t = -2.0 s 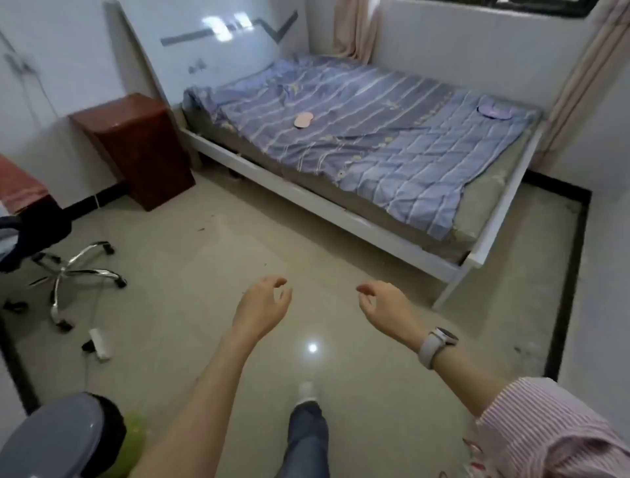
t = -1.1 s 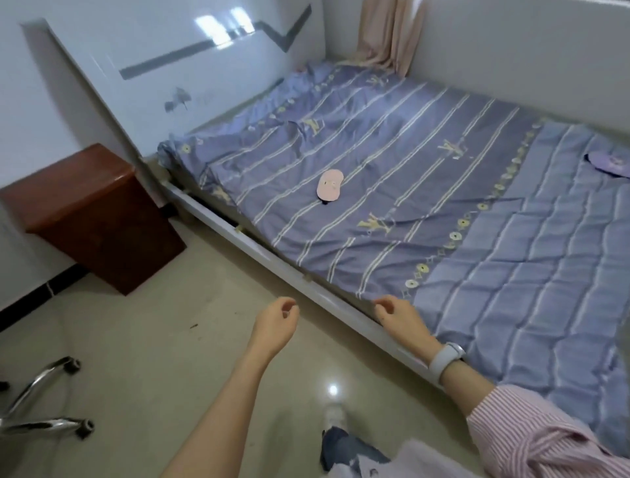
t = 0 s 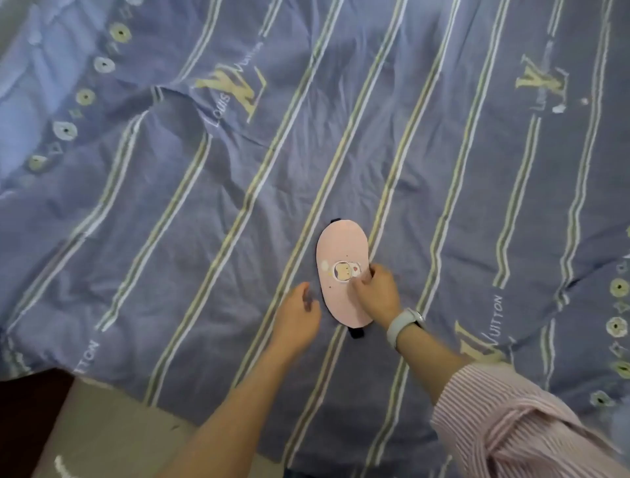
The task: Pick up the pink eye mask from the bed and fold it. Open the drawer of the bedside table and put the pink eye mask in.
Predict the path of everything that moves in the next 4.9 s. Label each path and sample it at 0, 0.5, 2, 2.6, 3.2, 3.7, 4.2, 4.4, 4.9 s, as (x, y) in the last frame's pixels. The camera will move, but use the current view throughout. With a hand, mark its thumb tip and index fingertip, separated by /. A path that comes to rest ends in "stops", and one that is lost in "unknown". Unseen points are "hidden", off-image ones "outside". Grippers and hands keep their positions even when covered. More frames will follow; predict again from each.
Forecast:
pink eye mask: (344, 273) (347, 259) (378, 295) (228, 391) outside outside outside outside outside
left hand: (313, 300)/(314, 289) (266, 227)/(325, 256) (348, 286)/(383, 250) (122, 468)/(168, 395) outside outside outside outside outside
right hand: (354, 282)/(361, 280) (381, 267)/(364, 254) (472, 336)/(411, 241) (264, 409)/(258, 447) outside outside outside outside outside

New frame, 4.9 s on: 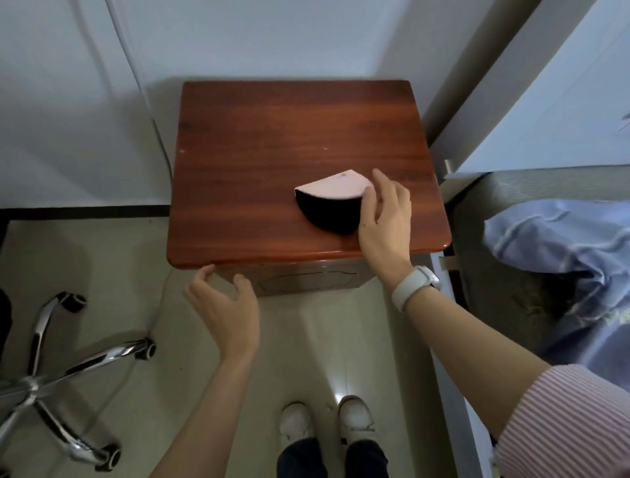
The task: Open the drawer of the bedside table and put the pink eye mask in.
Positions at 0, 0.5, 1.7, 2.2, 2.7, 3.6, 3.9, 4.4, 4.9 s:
pink eye mask: (334, 199) (322, 177) (322, 177) (322, 177) (322, 177) (322, 289) (317, 324) (308, 345) (267, 288)
wooden bedside table drawer: (310, 269) (313, 262) (318, 303) (318, 307) (325, 299) stops
left hand: (239, 276)/(214, 265) (250, 276)/(203, 254) (236, 332)/(226, 321) (229, 328)/(186, 323) (271, 249)/(259, 210) (320, 284)/(312, 263) (326, 309)/(328, 303) (289, 317)/(292, 322) (241, 338)/(227, 320)
right hand: (369, 186)/(377, 166) (401, 266)/(418, 238) (421, 332)/(415, 316) (415, 326)/(417, 314) (334, 234)/(321, 195) (352, 269)/(348, 258) (337, 304)/(331, 298) (327, 340)/(325, 337) (283, 285)/(286, 282)

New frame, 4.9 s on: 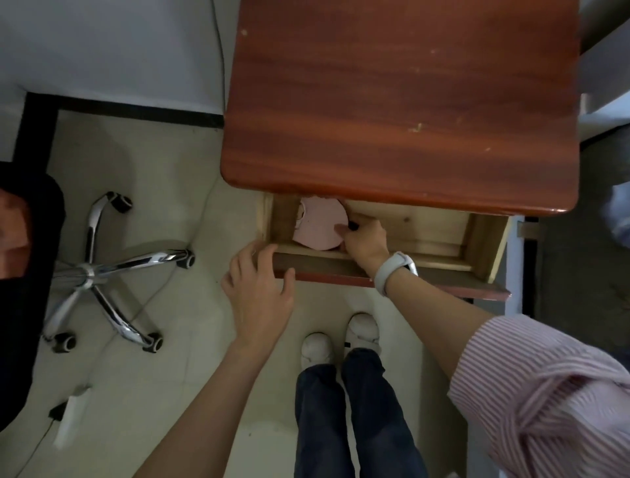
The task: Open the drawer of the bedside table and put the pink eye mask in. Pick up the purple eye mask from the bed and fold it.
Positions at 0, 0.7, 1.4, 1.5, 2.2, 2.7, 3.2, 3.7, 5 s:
pink eye mask: (320, 223) (292, 214) (288, 217) (286, 217) (283, 245) hidden hidden hidden hidden
left hand: (289, 272)/(275, 250) (289, 271)/(270, 245) (280, 283)/(273, 268) (278, 282)/(273, 265) (369, 298)/(366, 254) unknown
right hand: (338, 222)/(339, 219) (304, 236)/(290, 230) (293, 247)/(284, 232) (295, 249)/(286, 231) (462, 332)/(442, 294) unknown

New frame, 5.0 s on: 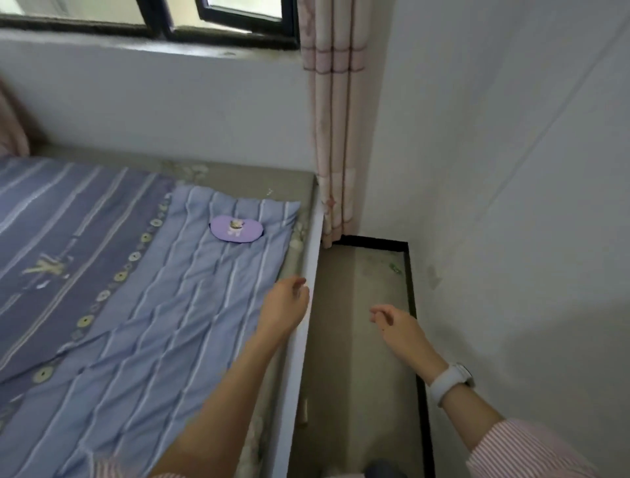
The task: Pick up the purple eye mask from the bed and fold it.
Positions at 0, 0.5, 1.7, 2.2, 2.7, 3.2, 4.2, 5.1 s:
purple eye mask: (236, 229) (236, 229) (172, 202) (154, 199) (153, 200) (148, 207) (169, 226) (170, 260)
left hand: (302, 287)/(301, 282) (235, 256)/(225, 256) (159, 187)/(154, 188) (116, 156)/(126, 164) (92, 166)/(116, 169) (125, 179)/(116, 179) (132, 214)/(134, 202) (159, 246)/(144, 239)
right hand: (374, 310)/(365, 307) (269, 223)/(266, 224) (212, 194)/(184, 187) (207, 173)/(187, 176) (170, 171)/(173, 163) (176, 186)/(174, 194) (168, 194)/(164, 188) (153, 238)/(130, 230)

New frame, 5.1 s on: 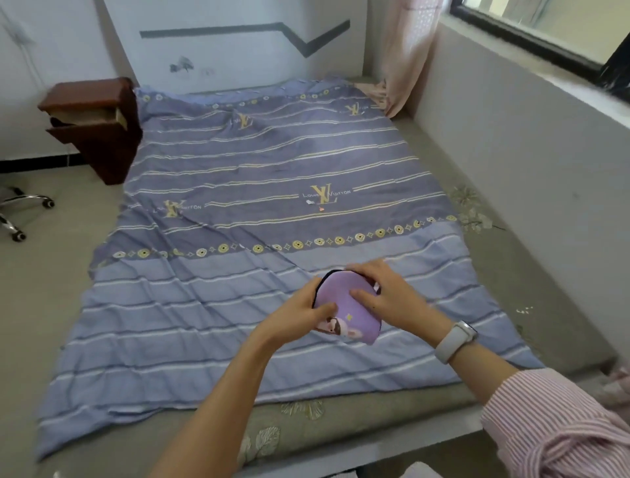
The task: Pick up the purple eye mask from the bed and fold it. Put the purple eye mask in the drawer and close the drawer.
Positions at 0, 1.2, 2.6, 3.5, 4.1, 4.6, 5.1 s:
purple eye mask: (346, 306) outside outside (70, 112) (89, 132) (81, 126) (80, 123)
left hand: (341, 305)/(345, 281) outside outside (38, 119)/(34, 119) (67, 127)/(70, 131) (69, 137)/(70, 134) (68, 134)/(75, 130)
right hand: (350, 288)/(348, 262) outside outside (72, 109)/(77, 112) (94, 127)/(98, 130) (86, 128)/(88, 124) (78, 125)/(82, 127)

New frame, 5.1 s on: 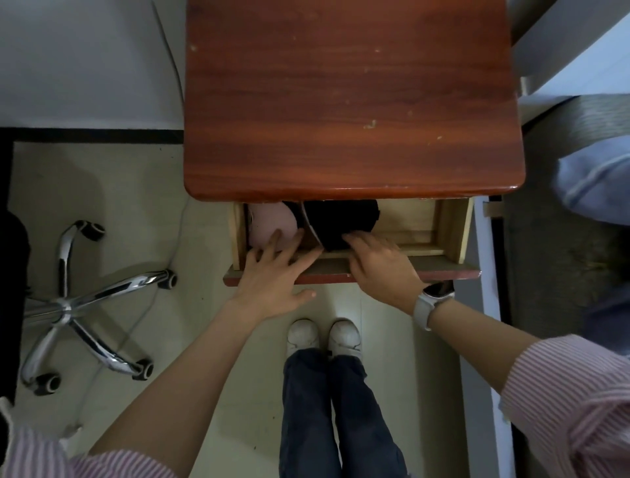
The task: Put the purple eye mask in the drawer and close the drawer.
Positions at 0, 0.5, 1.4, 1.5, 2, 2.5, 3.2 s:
purple eye mask: (340, 222) (326, 226) (322, 218) (323, 219) (325, 222) (326, 219) hidden
wooden bedside table drawer: (350, 252) (350, 252) (350, 252) (350, 252) (353, 248) (357, 240) (341, 208)
left hand: (317, 291)/(320, 245) (302, 262)/(306, 246) (314, 241)/(310, 209) (320, 241)/(311, 207) (338, 288)/(322, 233) (309, 264)/(331, 226) (293, 217)/(291, 152)
right hand: (349, 254)/(342, 234) (352, 228)/(348, 242) (331, 242)/(324, 226) (331, 246)/(325, 230) (367, 278)/(350, 241) (369, 264)/(359, 222) (376, 215)/(367, 163)

